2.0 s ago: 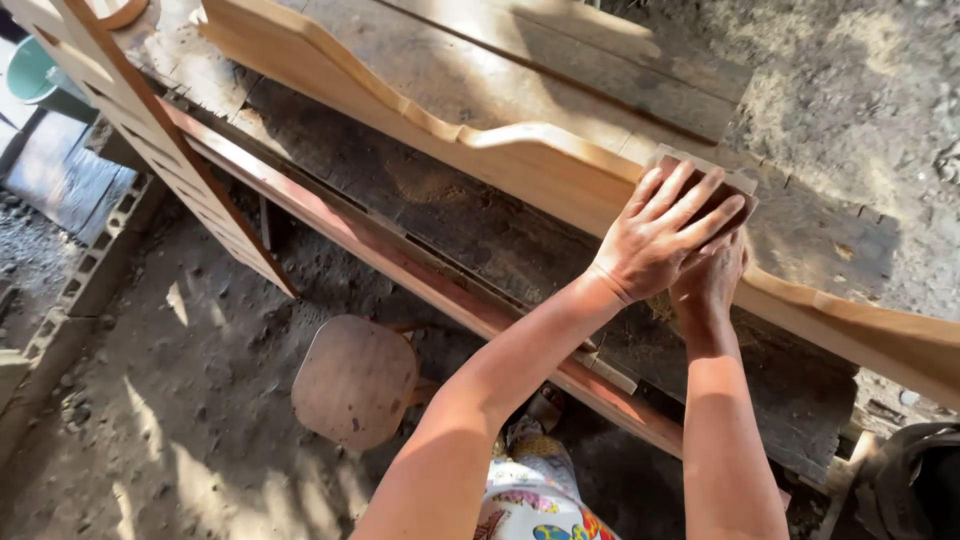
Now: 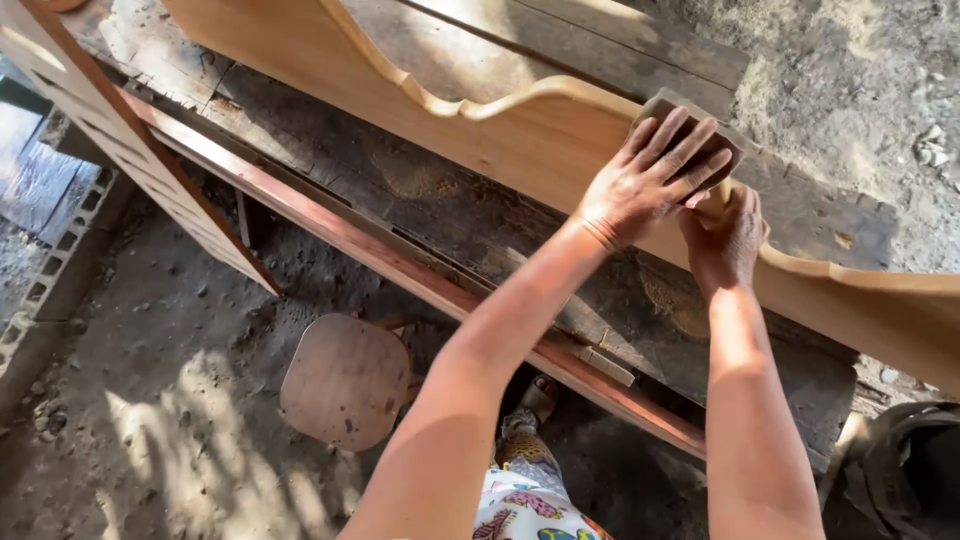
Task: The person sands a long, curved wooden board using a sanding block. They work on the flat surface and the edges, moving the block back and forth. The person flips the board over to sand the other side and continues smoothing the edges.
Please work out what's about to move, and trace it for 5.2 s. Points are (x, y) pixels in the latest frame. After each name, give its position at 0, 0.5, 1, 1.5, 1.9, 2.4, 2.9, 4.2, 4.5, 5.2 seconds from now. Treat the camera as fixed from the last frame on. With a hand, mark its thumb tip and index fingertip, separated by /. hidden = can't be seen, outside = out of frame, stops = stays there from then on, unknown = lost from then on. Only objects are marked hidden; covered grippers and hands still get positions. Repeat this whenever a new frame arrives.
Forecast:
long scalloped wooden board: (600, 158) (618, 168) (612, 170) (606, 193) (609, 197) (607, 194) (613, 196) (587, 158) (620, 168) (609, 172)
sandpaper sanding block: (690, 141) (534, 89) (486, 95) (517, 107) (489, 103) (505, 130) (540, 94) (696, 138) (596, 108) (566, 95)
left hand: (694, 176)/(722, 144) (561, 106)/(555, 71) (490, 120)/(498, 97) (517, 117)/(525, 94) (492, 92)/(487, 98) (511, 74)/(506, 107) (561, 105)/(544, 87) (688, 121)/(677, 132) (598, 92)/(581, 83) (579, 86)/(576, 66)
right hand: (683, 203)/(719, 193) (680, 201)/(726, 192) (676, 219)/(726, 208) (668, 232)/(718, 224) (667, 232)/(717, 224) (663, 229)/(713, 225) (663, 229)/(711, 217) (669, 197)/(712, 196) (670, 196)/(712, 194) (663, 205)/(707, 199)

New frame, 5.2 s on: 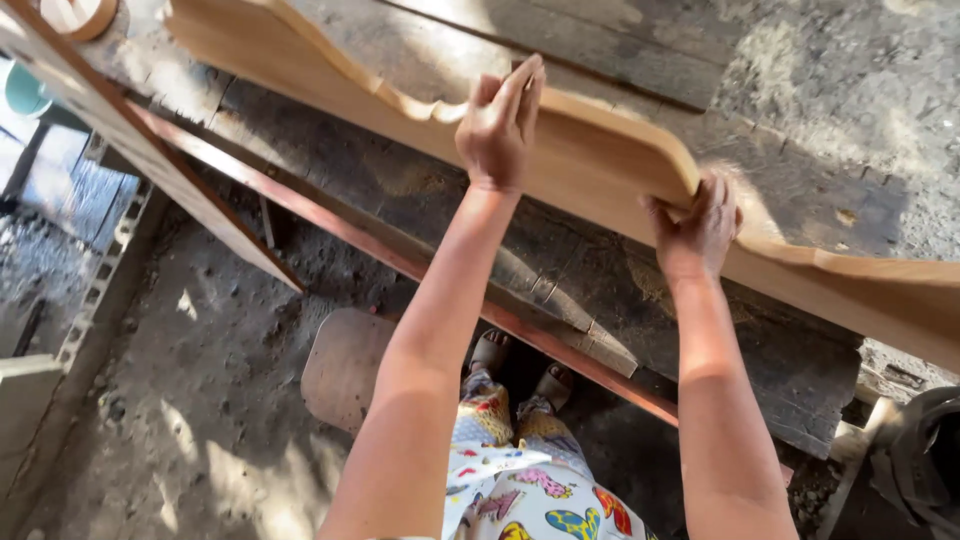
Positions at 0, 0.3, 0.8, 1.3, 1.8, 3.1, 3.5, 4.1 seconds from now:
long scalloped wooden board: (588, 162) (569, 152) (585, 159) (603, 178) (599, 195) (573, 190) (575, 191) (581, 191)
sandpaper sanding block: (525, 90) (625, 117) (413, 100) (462, 95) (440, 97) (377, 90) (414, 114) (431, 98)
left hand: (538, 80)/(531, 61) (644, 120)/(634, 88) (421, 87)/(424, 90) (473, 83)/(477, 98) (469, 80)/(441, 115) (392, 83)/(388, 80) (424, 105)/(424, 120) (422, 89)/(416, 115)
right hand: (643, 193)/(689, 185) (650, 191)/(697, 183) (652, 204)/(708, 188) (664, 213)/(716, 198) (646, 228)/(703, 221) (641, 230)/(703, 214) (641, 230)/(703, 213) (637, 227)/(699, 221)

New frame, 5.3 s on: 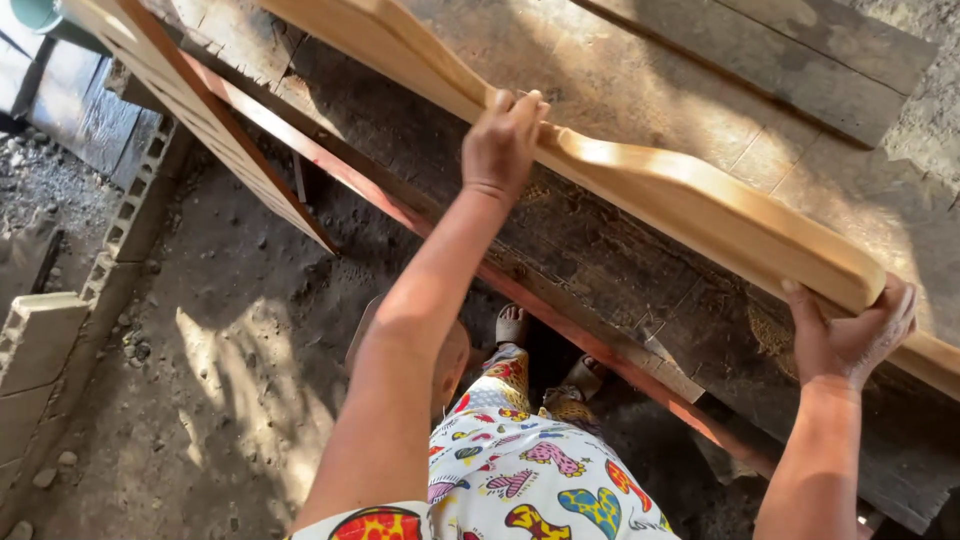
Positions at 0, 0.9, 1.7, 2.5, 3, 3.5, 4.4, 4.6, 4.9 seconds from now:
long scalloped wooden board: (713, 218) (758, 184) (755, 185) (749, 182) (740, 185) (747, 189) (736, 192) stops
sandpaper sanding block: (525, 111) (572, 101) (527, 53) (498, 26) (491, 41) (495, 44) (501, 49) (504, 71) (532, 106)
left hand: (543, 109)/(536, 101) (589, 106)/(586, 84) (524, 57)/(537, 44) (497, 35)/(512, 19) (492, 40)/(491, 28) unknown
right hand: (789, 283)/(871, 281) (827, 235)/(899, 221) (824, 243)/(904, 226) (813, 243)/(882, 229) (810, 238)/(879, 221) (815, 241)/(871, 228) (808, 243)/(874, 225) (811, 242)/(867, 221) (808, 238)/(871, 218)

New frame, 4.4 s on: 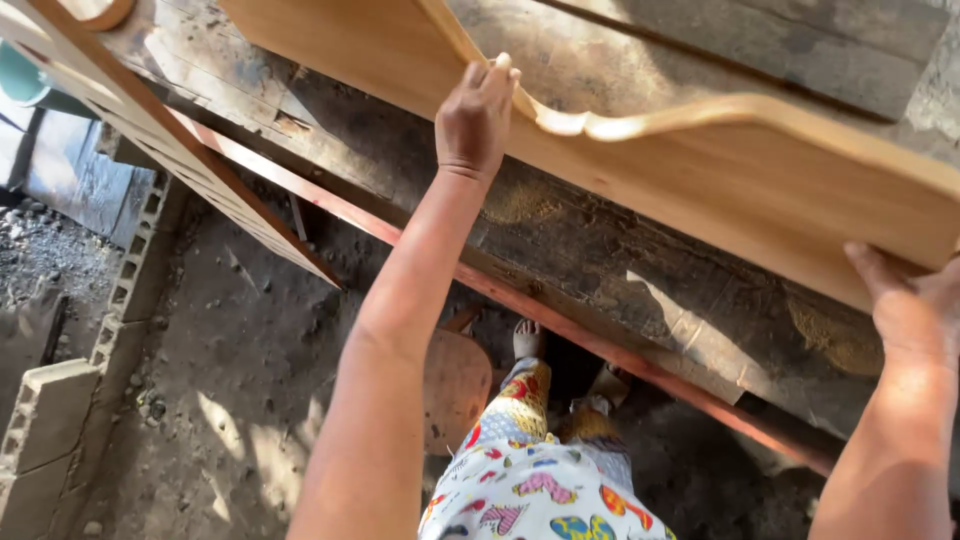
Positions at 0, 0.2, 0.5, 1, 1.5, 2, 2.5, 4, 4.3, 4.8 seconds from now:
long scalloped wooden board: (765, 192) (765, 187) (766, 186) (747, 221) (743, 215) (737, 219) (723, 249) (693, 307) (689, 311) (670, 305)
sandpaper sanding block: (502, 75) (509, 97) (541, 129) (516, 148) (548, 137) (523, 58) (597, 284) (587, 390) stops
left hand: (514, 73)/(507, 65) (525, 99)/(520, 82) (557, 133)/(553, 133) (537, 137)/(532, 136) (580, 110)/(555, 123) (522, 74)/(520, 86) (591, 220)/(606, 265) (603, 334)/(586, 331) (599, 338)/(586, 335) (595, 335)/(581, 332)
right hand: (853, 239)/(925, 214) (856, 238)/(915, 210) (854, 234)/(922, 206) (828, 275)/(921, 265) (824, 275)/(917, 268) (828, 279)/(917, 273) (822, 303)/(877, 288) (795, 398)/(777, 359) (883, 429)/(895, 409) outside

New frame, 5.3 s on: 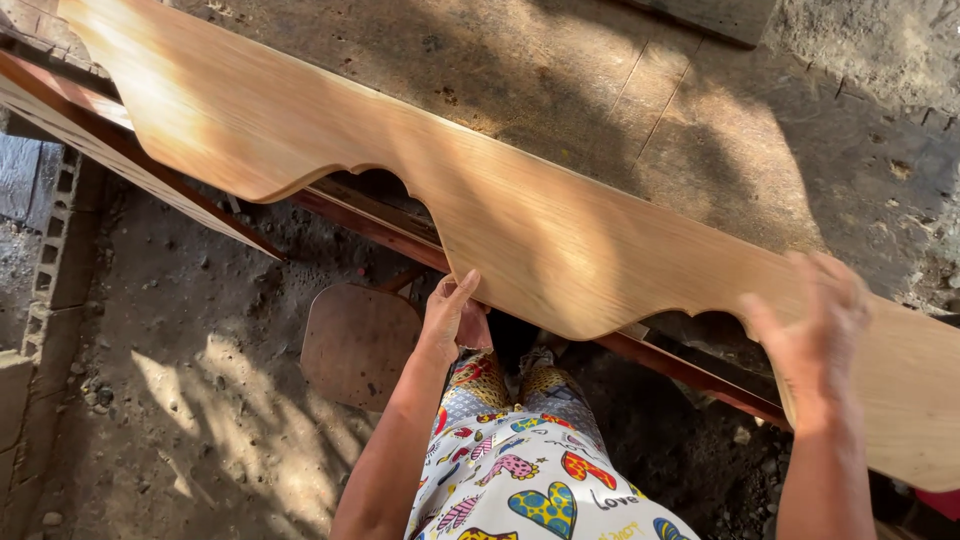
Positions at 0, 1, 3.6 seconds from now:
long scalloped wooden board: (558, 252) (570, 247) (568, 142)
sandpaper sanding block: (473, 326) (462, 326) (451, 203)
left hand: (474, 275)/(470, 276) (483, 277)/(483, 267) (488, 177)/(487, 157)
right hand: (755, 305)/(798, 260) (728, 322)/(749, 240) (802, 270)/(888, 215)

